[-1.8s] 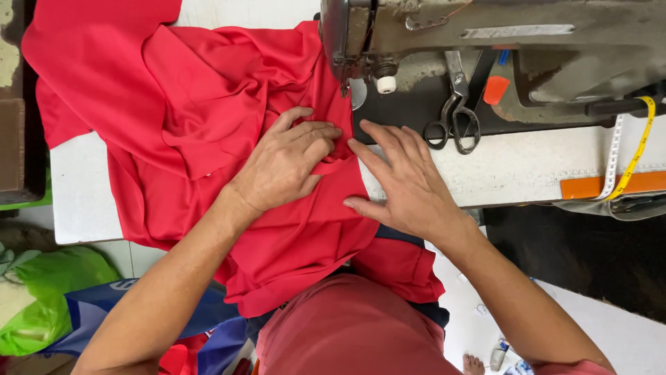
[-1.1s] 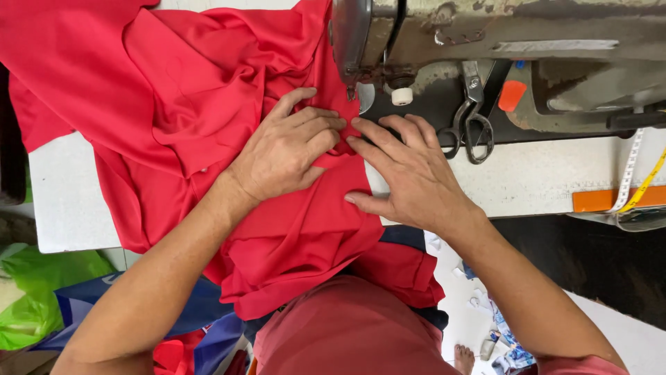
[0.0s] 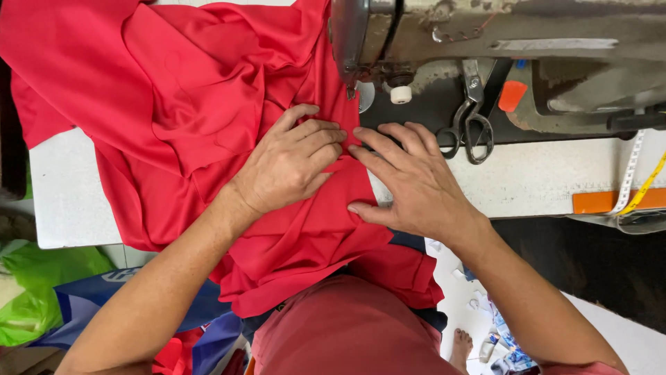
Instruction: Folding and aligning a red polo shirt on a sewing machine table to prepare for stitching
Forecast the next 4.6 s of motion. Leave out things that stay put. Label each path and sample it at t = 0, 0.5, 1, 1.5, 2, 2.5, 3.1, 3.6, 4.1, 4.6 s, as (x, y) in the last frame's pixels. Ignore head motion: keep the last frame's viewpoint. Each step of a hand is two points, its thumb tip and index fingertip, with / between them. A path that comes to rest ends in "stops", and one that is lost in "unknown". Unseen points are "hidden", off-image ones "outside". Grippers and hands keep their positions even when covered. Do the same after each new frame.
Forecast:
red polo shirt: (222, 133) (224, 129) (217, 138) (218, 134) (252, 128) (221, 130) (234, 163) (236, 166) (223, 149) (223, 140)
left hand: (340, 155)/(334, 151) (342, 151)/(333, 144) (352, 162)/(339, 161) (353, 159)/(341, 161) (285, 163)/(262, 127) (146, 22)/outside (343, 222)/(341, 213) (334, 203)/(327, 201) (344, 165)/(346, 157) (346, 167)/(333, 163)
right hand: (348, 206)/(353, 147) (347, 198)/(357, 141) (353, 209)/(358, 158) (352, 207)/(357, 152) (347, 191)/(356, 140) (338, 207)/(351, 155) (380, 261)/(379, 238) (373, 213)/(383, 176) (369, 177)/(367, 167) (363, 186)/(367, 164)

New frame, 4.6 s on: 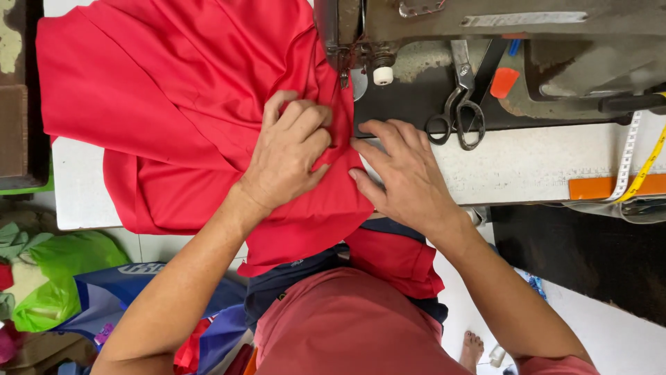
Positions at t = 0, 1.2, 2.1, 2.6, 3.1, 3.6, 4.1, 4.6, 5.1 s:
red polo shirt: (219, 123) (212, 117) (212, 120) (211, 118) (209, 111) (211, 118) (191, 89) (160, 101) (187, 112)
left hand: (337, 151)/(323, 146) (339, 152)/(335, 149) (340, 154)/(336, 143) (343, 152)/(341, 145) (346, 132)/(339, 119) (176, 142)/(138, 124) unknown
right hand: (353, 169)/(356, 147) (350, 172)/(354, 144) (351, 181)/(351, 146) (351, 183)/(356, 148) (345, 158)/(355, 126) (348, 153)/(359, 126) (338, 150)/(346, 111) (339, 161)/(349, 118) (355, 196)/(354, 150)

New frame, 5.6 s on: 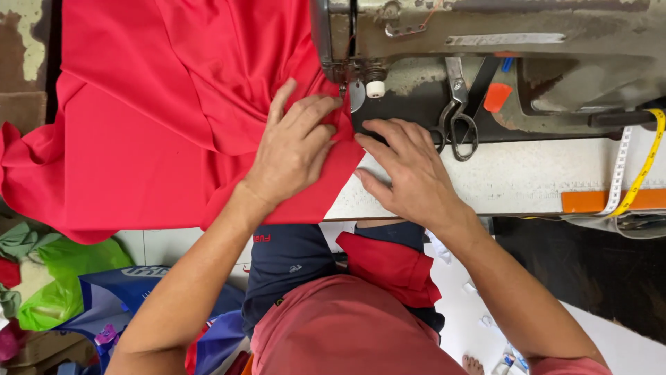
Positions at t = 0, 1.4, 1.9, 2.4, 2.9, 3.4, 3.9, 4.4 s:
left hand: (338, 136)/(333, 134) (341, 130)/(339, 122) (342, 137)/(341, 136) (336, 133)/(334, 131) (331, 135)/(324, 140) (331, 123)/(325, 127) stops
right hand: (357, 170)/(357, 138) (351, 163)/(349, 137) (351, 138)/(349, 124) (352, 134)/(352, 135) (353, 133)/(352, 136) (351, 123)/(350, 126) (367, 128)/(361, 121) (362, 135)/(353, 126)

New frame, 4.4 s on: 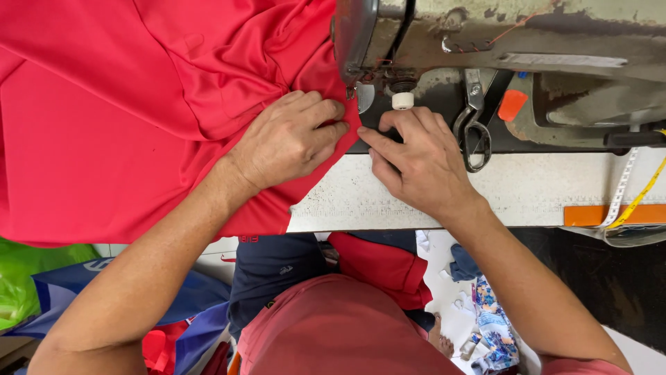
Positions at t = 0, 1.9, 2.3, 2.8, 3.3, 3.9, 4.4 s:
red polo shirt: (166, 117) (165, 48) (155, 47) (153, 45) (175, 40) (115, 98) (115, 116)
metal tailor scissors: (473, 116) (473, 116) (473, 116) (473, 116) (473, 116) (471, 111) (319, 215)
left hand: (344, 132)/(335, 134) (331, 79)/(346, 82) (330, 74)/(338, 76) (333, 71)/(336, 68) (306, 48)/(305, 48) (236, 137)/(239, 136) (242, 148)/(243, 146)
right hand: (375, 145)/(364, 134) (416, 141)/(425, 109) (608, 159)/(619, 136) unknown

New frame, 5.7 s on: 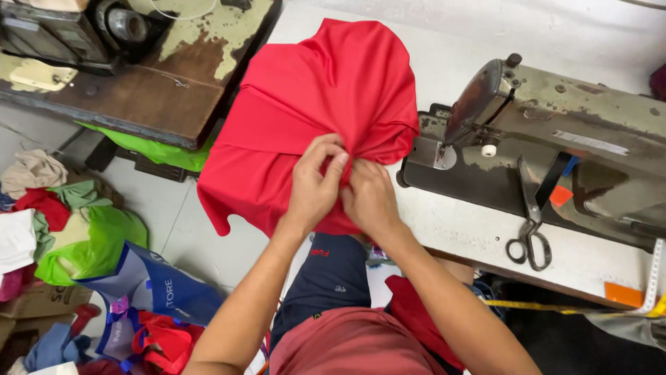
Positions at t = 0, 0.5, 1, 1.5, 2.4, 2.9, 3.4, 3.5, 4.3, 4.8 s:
red polo shirt: (312, 125) (329, 146) (336, 153) (339, 160) (267, 217) (275, 180) (315, 157) (317, 159) (359, 158) (351, 177)
left hand: (343, 157)/(342, 151) (235, 49)/(252, 46) unknown
right hand: (341, 189)/(343, 169) (482, 176)/(428, 181) (431, 151)/(426, 132) (400, 173)/(397, 144) (433, 173)/(445, 190) (453, 326)/(460, 292) (352, 257)/(354, 270) (363, 278)/(378, 290) (476, 306)/(480, 292) (472, 331)/(490, 315)

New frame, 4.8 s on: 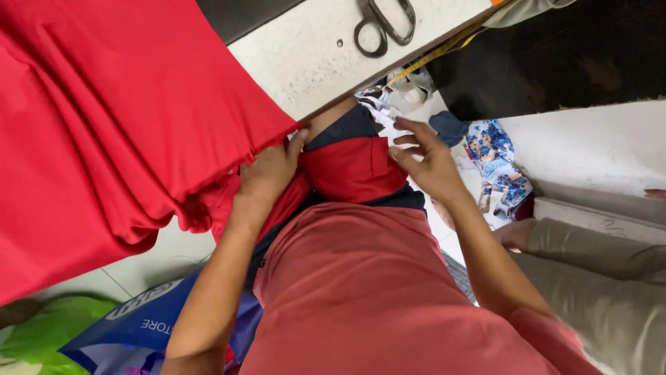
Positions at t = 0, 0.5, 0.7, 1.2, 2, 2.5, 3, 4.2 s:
small red fabric sleeve piece: (354, 169) (383, 146) (389, 148) (320, 172) (303, 143) (264, 181) (224, 145) (245, 215)
left hand: (307, 125)/(283, 131) (334, 159)/(341, 146) (329, 176)/(328, 142) (289, 151)/(312, 172) (292, 181)/(285, 184) (167, 140)/(168, 125) (243, 242)/(225, 239) (155, 230)/(154, 208)
right hand: (391, 151)/(397, 120) (422, 131)/(418, 130) (443, 96)/(431, 107) (313, 233)/(322, 177) (297, 152)/(296, 154) (283, 230)/(280, 235) (243, 151)/(257, 176) (216, 195)/(231, 190)

